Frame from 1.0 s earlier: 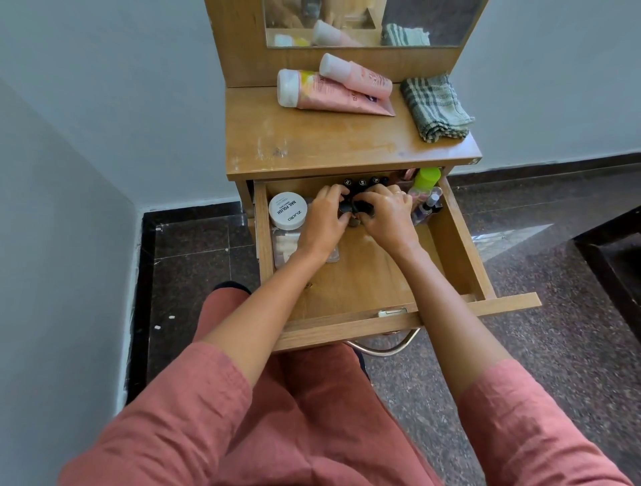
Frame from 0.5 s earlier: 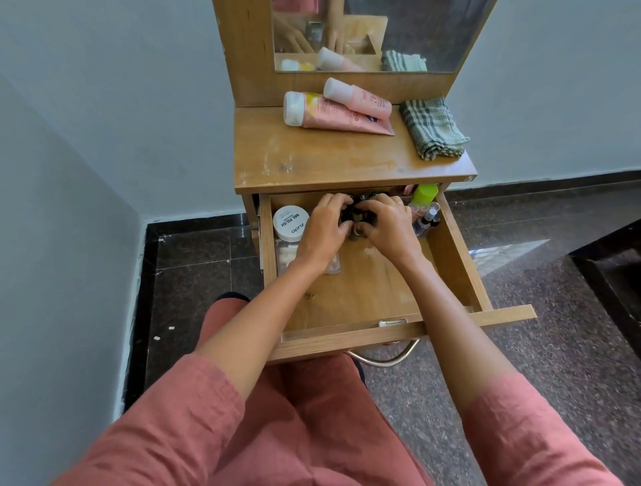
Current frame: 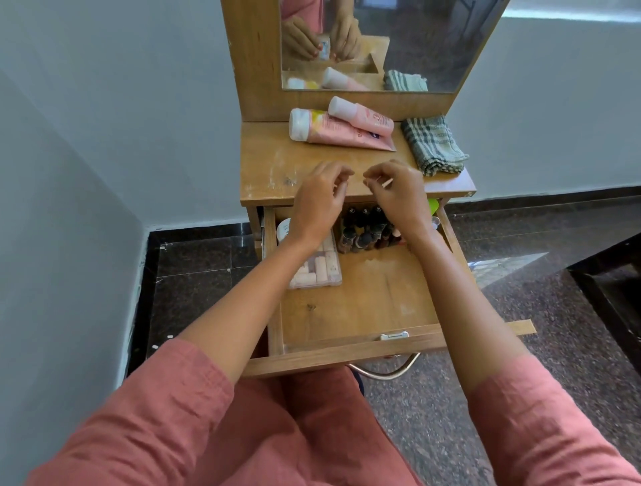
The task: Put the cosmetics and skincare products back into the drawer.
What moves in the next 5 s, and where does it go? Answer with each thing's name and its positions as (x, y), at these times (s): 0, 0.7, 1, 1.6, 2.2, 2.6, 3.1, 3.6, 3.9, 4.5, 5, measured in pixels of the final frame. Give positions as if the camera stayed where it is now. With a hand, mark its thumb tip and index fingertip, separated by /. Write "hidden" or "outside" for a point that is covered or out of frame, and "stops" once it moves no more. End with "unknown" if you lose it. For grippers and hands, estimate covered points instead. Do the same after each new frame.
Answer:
pink Vaseline lotion tube: (340, 132) (335, 131) (335, 132) (346, 167) (378, 286) (389, 304) (398, 307) stops
small pink bottle with white cap: (362, 117) (359, 115) (358, 117) (373, 144) (406, 250) (415, 261) (406, 258) (399, 278) (401, 282) (408, 291) (425, 346)
left hand: (345, 179)/(352, 168) (313, 139)/(288, 107) (309, 135)/(292, 113) (318, 172)/(306, 152) (346, 295)/(339, 269) (362, 316)/(350, 287) (366, 323)/(363, 292) (364, 323)/(365, 292) (364, 324)/(366, 292) (363, 314)/(364, 286) (365, 361)/(374, 350)
right hand: (367, 180)/(365, 174) (372, 131)/(369, 102) (373, 131)/(367, 106) (389, 160)/(377, 130) (408, 263)/(408, 231) (417, 273)/(418, 241) (412, 269)/(408, 241) (420, 280)/(400, 253) (424, 278)/(402, 256) (429, 276)/(419, 256) (437, 349)/(434, 336)

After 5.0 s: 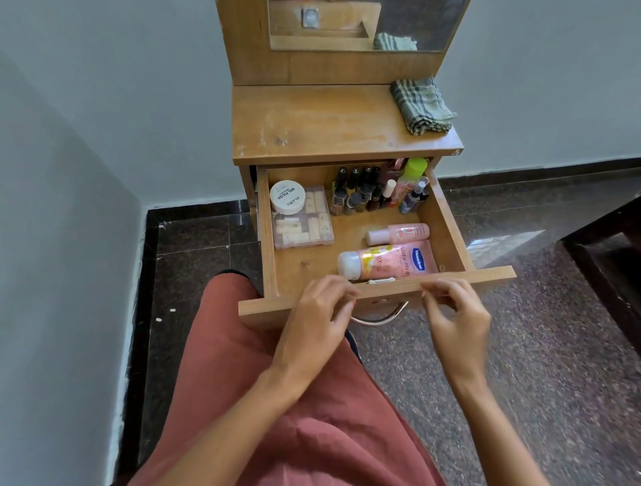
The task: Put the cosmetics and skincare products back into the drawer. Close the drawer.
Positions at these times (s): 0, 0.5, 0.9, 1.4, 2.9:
wooden drawer with metal handle: (363, 246) (362, 246) (361, 244) (356, 215) (349, 182)
left hand: (353, 301)/(361, 291) (354, 318)/(359, 324) (354, 311)/(356, 311) (346, 274)/(345, 274) (329, 190)/(325, 190)
right hand: (421, 291)/(418, 279) (389, 313)/(387, 316) (387, 308)/(386, 313) (375, 272)/(376, 275) (353, 189)/(359, 193)

